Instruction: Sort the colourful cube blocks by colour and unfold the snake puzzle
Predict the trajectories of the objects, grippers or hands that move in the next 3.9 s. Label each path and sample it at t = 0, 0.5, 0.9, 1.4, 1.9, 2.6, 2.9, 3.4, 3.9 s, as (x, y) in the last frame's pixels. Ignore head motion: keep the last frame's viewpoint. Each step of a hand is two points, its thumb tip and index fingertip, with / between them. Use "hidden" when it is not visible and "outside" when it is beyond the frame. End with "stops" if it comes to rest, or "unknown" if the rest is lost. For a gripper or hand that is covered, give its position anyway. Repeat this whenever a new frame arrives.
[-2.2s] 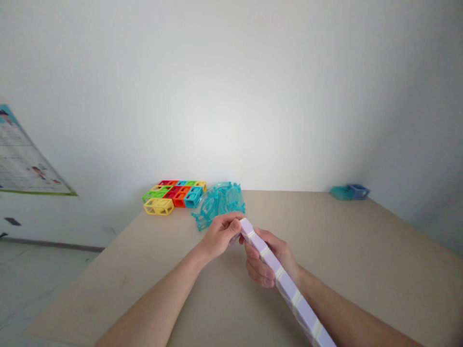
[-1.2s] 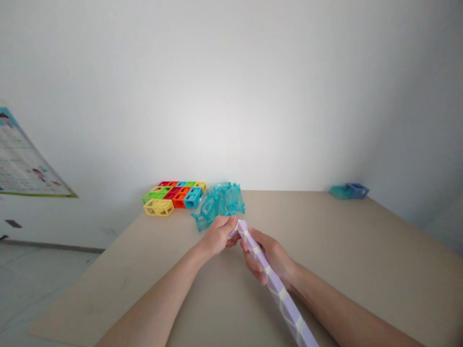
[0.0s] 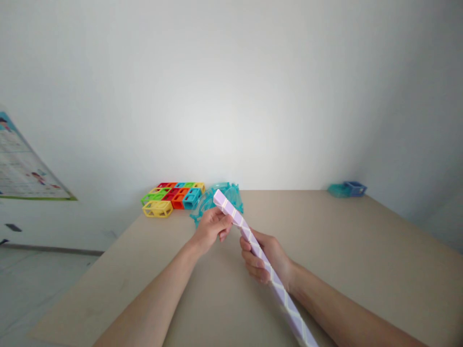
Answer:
purple and white snake puzzle: (273, 280) (267, 290) (266, 288) (265, 281) (258, 272) (251, 263) (250, 214) (265, 205) (266, 186)
left hand: (233, 215)/(232, 221) (237, 215)/(228, 225) (232, 210)/(222, 224) (231, 207)/(227, 227) (212, 195)/(215, 204) (223, 201)/(224, 213) (218, 199)/(217, 201) (240, 213)/(247, 212) (251, 224)/(257, 230)
right hand: (244, 229)/(246, 248) (238, 233)/(235, 258) (239, 232)/(237, 257) (242, 228)/(239, 250) (239, 234)/(227, 248) (236, 250)/(231, 247) (261, 223)/(259, 222) (264, 205)/(259, 202) (264, 185)/(264, 184)

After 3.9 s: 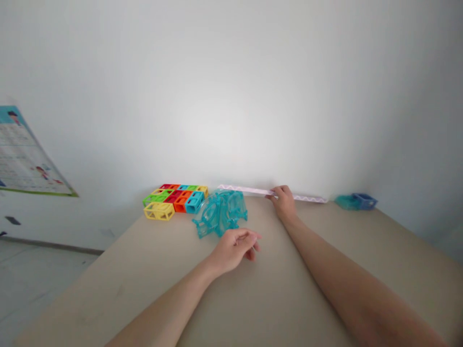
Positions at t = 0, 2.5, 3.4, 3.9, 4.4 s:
slab of multicoloured cube blocks: (176, 199) (176, 199) (147, 221) (126, 283) hidden
red cube block: (166, 186) (166, 186) (136, 204) (109, 253) hidden
red cube block: (176, 193) (176, 193) (149, 214) (129, 273) hidden
red cube block: (171, 200) (171, 200) (139, 225) (110, 301) hidden
light blue cube block: (193, 205) (193, 205) (168, 231) (161, 307) hidden
light blue cube block: (198, 196) (198, 196) (176, 217) (173, 275) hidden
left hand: (257, 235)/(263, 241) (224, 207)/(225, 201) (135, 239)/(140, 223) (98, 338)/(112, 296) unknown
right hand: (269, 193)/(270, 191) (248, 253)/(250, 262) (252, 256)/(252, 262) (253, 255)/(255, 261) (273, 230)/(277, 237)

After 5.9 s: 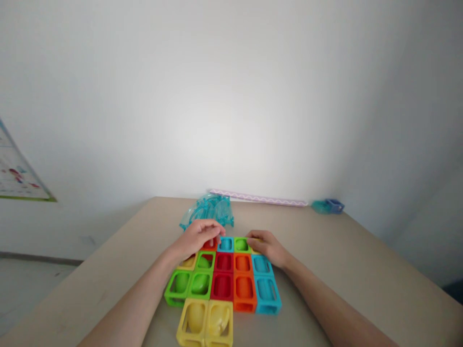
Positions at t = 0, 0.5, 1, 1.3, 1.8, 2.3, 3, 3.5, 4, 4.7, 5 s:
slab of multicoloured cube blocks: (224, 277) (222, 278) (227, 280) (243, 281) (241, 281) stops
red cube block: hidden hidden hidden (209, 245) (209, 244) (208, 243) (216, 227) (241, 237) (249, 232) (246, 235) (247, 236)
red cube block: (224, 262) (223, 262) (227, 266) (244, 268) stops
red cube block: (223, 286) (221, 287) (226, 291) (245, 294) (243, 294) stops
light blue cube block: (268, 294) (267, 294) (273, 300) (295, 304) (290, 303) stops
light blue cube block: (262, 265) (261, 265) (268, 271) (285, 273) (282, 271) (281, 278) hidden hidden hidden hidden hidden
left hand: (222, 230)/(226, 236) (225, 236)/(227, 241) (213, 222)/(218, 225) (210, 223)/(214, 227) (221, 239)/(213, 244) (221, 237)/(214, 245) (212, 219)/(218, 220) (229, 243)/(237, 232) (234, 256)/(239, 252) (230, 238)/(220, 252) (229, 239)/(219, 253)
right hand: (248, 240)/(248, 245) (247, 241)/(242, 242) (252, 243)/(251, 251) (265, 246)/(269, 251) (262, 246)/(265, 252) (249, 252)/(230, 237) (239, 260)/(226, 238) (239, 243)/(239, 228) (246, 228)/(252, 228) (244, 233)/(249, 235) (246, 233)/(251, 234)

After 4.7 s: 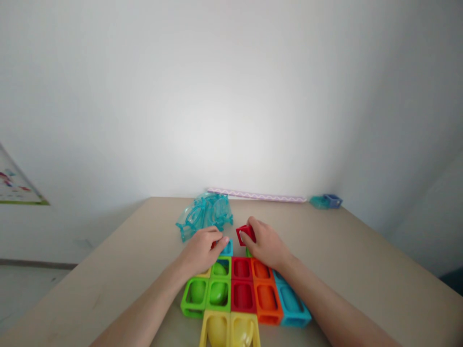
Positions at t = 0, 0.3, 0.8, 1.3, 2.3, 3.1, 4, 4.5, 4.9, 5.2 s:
red cube block: (246, 234) (248, 235) (236, 241) (225, 233) (226, 245) (221, 243) (217, 235) (216, 236) (209, 234) (209, 237)
red cube block: (242, 269) (242, 269) (242, 269) (243, 268) (245, 239) (239, 239) (231, 225) (232, 226) (229, 226) (230, 233)
red cube block: (243, 296) (243, 296) (243, 296) (243, 296) (243, 296) (243, 296) (241, 298) (242, 278) (257, 222) (250, 226)
left hand: (229, 237)/(220, 252) (229, 239)/(219, 253) (233, 254)/(231, 234) (229, 242)/(220, 234) (234, 256)/(235, 230) (234, 253)/(235, 230) (225, 236)/(223, 229) (225, 236)/(222, 230) (222, 235)/(220, 216) (224, 240)/(225, 220)
right hand: (244, 232)/(249, 234) (246, 232)/(251, 233) (234, 253)/(237, 219) (236, 282)/(246, 269) (243, 245)/(254, 245) (241, 251)/(236, 244) (236, 331)/(254, 291) (232, 285)/(254, 276) (263, 224)/(258, 226) (257, 224)/(252, 227)

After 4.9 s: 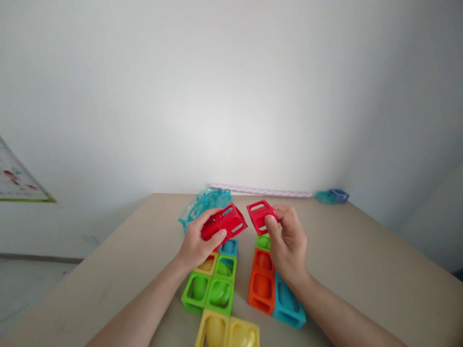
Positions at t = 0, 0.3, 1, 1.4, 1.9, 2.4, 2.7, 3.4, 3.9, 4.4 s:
red cube block: (212, 229) (211, 233) (208, 222) (207, 224) (210, 227) (207, 229) (207, 232) (254, 191) (293, 192) (288, 204)
red cube block: (232, 221) (233, 228) (230, 228) (229, 230) (234, 229) (231, 234) (231, 236) (259, 204) (290, 203) (300, 207)
red cube block: (261, 217) (254, 221) (252, 235) (253, 237) (257, 231) (254, 238) (254, 240) (263, 216) (286, 214) (310, 211)
left hand: (225, 230)/(223, 212) (227, 235)/(228, 215) (223, 237)/(218, 207) (222, 240)/(216, 223) (226, 242)/(219, 214) (222, 247)/(220, 219) (221, 251)/(221, 222) (220, 232)/(216, 204) (221, 232)/(226, 224) (218, 233)/(223, 231)
right hand: (268, 218)/(262, 221) (261, 219)/(255, 222) (239, 247)/(245, 223) (238, 250)/(245, 228) (241, 243)/(250, 216) (239, 250)/(240, 223) (239, 254)/(240, 226) (259, 216)/(265, 202) (283, 209)/(294, 203) (309, 215)/(305, 202)

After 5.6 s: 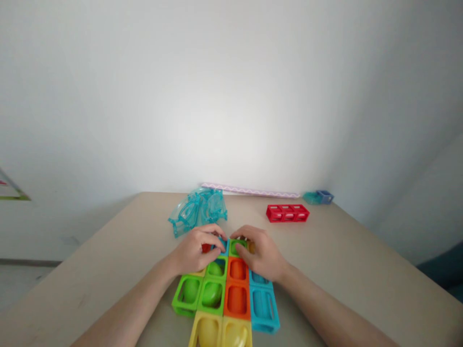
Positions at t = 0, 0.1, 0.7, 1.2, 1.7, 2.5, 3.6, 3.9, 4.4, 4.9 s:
slab of multicoloured cube blocks: (226, 284) (226, 284) (227, 284) (232, 286) (247, 288) stops
light blue cube block: (265, 307) (265, 308) (265, 300) (270, 274) (256, 249) (251, 238) (242, 236) (244, 233) (246, 245) (250, 237)
light blue cube block: (260, 277) (260, 275) (258, 269) (254, 253) (239, 247) (233, 248) (218, 226) (222, 228) (227, 235) (235, 230)
left hand: (222, 249)/(228, 255) (222, 247)/(229, 253) (213, 235)/(220, 237) (213, 249)/(208, 258) (220, 241)/(226, 226) (228, 256)/(232, 240) (218, 227)/(214, 222) (220, 231)/(217, 219) (227, 242)/(226, 225) (219, 233)/(210, 236)
right hand: (240, 244)/(233, 239) (242, 239)/(234, 237) (257, 228)/(252, 229) (249, 244)/(246, 226) (247, 245)/(245, 243) (248, 244)/(251, 243) (240, 242)/(244, 237) (241, 240)/(244, 231) (234, 250)/(230, 226) (240, 242)/(230, 227)

